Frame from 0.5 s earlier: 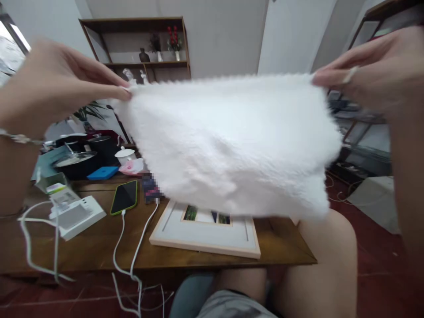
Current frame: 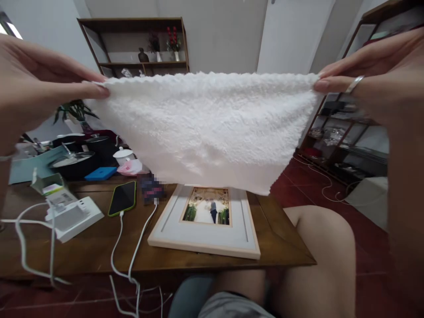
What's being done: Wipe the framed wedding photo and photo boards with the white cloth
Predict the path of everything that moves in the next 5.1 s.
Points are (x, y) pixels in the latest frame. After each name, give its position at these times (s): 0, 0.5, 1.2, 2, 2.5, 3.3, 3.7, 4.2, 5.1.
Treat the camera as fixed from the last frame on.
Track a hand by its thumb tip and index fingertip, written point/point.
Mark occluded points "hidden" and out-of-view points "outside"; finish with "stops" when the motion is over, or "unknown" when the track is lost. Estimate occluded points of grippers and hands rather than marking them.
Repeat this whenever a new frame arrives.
white cloth: hidden (220, 189) (214, 208) (216, 213) (214, 216) (208, 216) (206, 215) (226, 200) (238, 181)

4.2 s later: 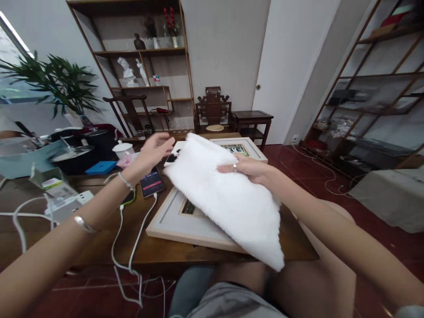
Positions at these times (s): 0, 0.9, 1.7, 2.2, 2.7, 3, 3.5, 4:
white cloth: (225, 194) (238, 175) (245, 164) (251, 158) (243, 133) (234, 169) (284, 151) (252, 181)
large wood-framed wedding photo with golden scene: (193, 215) (193, 215) (193, 215) (193, 215) (193, 215) (193, 215) (193, 215) (209, 200)
left hand: (177, 142)/(176, 137) (219, 154)/(213, 133) (240, 147)/(240, 113) (235, 160)/(227, 125) (229, 156)/(240, 143) (253, 199)/(262, 197) (211, 206)/(216, 191) (179, 206)/(178, 201)
right hand: (218, 173)/(215, 167) (259, 155)/(256, 145) (259, 154)/(256, 136) (257, 145)/(254, 139) unknown

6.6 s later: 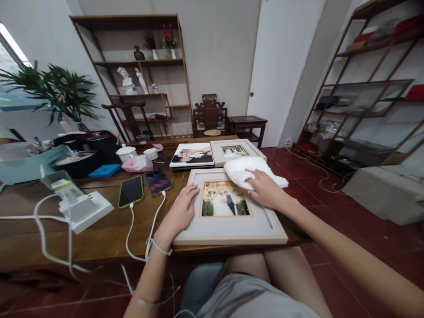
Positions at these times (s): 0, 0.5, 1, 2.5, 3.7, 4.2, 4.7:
white cloth: (249, 171) (263, 216) (246, 164) (248, 187) (241, 204) (258, 142) (250, 184)
right hand: (252, 190)/(246, 188) (265, 244)/(253, 244) (248, 178)/(240, 175) (243, 206)/(237, 210) (259, 218)/(259, 221) (255, 156)/(245, 155) (255, 200)/(243, 204)

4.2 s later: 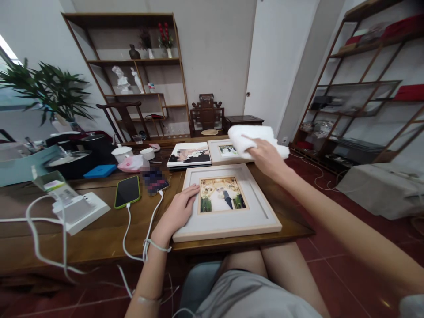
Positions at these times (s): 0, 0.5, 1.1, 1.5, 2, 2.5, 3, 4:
white cloth: (254, 140) (247, 182) (240, 163) (247, 189) (242, 173) (243, 189) (236, 173) (231, 177)
right hand: (251, 154)/(241, 153) (252, 198)/(239, 202) (243, 176)/(232, 172) (247, 210)/(238, 212) (238, 188)/(228, 183) (239, 209)/(230, 208) (233, 188)/(224, 185) (227, 191)/(215, 185)

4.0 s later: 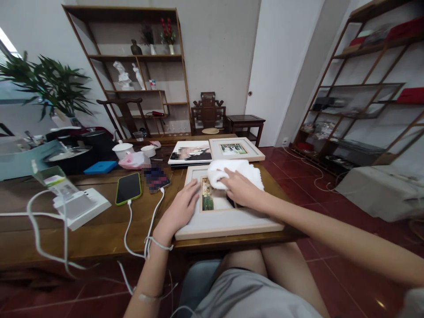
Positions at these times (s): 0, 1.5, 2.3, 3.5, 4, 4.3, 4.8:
white cloth: (233, 175) (264, 134) (247, 164) (243, 164) (256, 196) (240, 161) (257, 204)
right hand: (229, 189)/(217, 183) (258, 146)/(255, 138) (255, 175)/(249, 181) (245, 180)/(238, 180) (246, 220)/(238, 212) (235, 174)/(230, 171) (244, 228)/(237, 225)

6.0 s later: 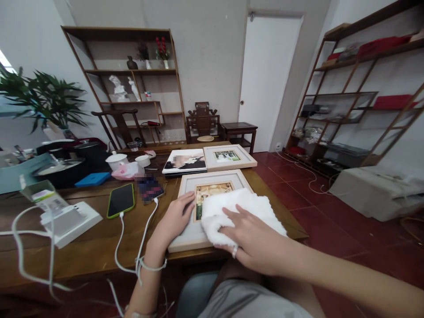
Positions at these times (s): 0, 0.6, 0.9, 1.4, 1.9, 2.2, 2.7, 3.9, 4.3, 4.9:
white cloth: (238, 215) (231, 175) (237, 217) (227, 172) (233, 216) (233, 195) (226, 184) (225, 184) (228, 181) (234, 172)
large wood-framed wedding photo with golden scene: (214, 199) (218, 203) (214, 199) (217, 203) (215, 198) (212, 203) (215, 208) (216, 201) (219, 198) (219, 196)
right hand: (223, 245)/(220, 239) (219, 189)/(218, 189) (212, 247)/(218, 242) (223, 188)/(214, 185) (234, 241)/(224, 247) (233, 217)/(220, 212) (231, 204)/(217, 206) (226, 205)/(215, 203) (231, 197)/(219, 196) (238, 185)/(226, 189)

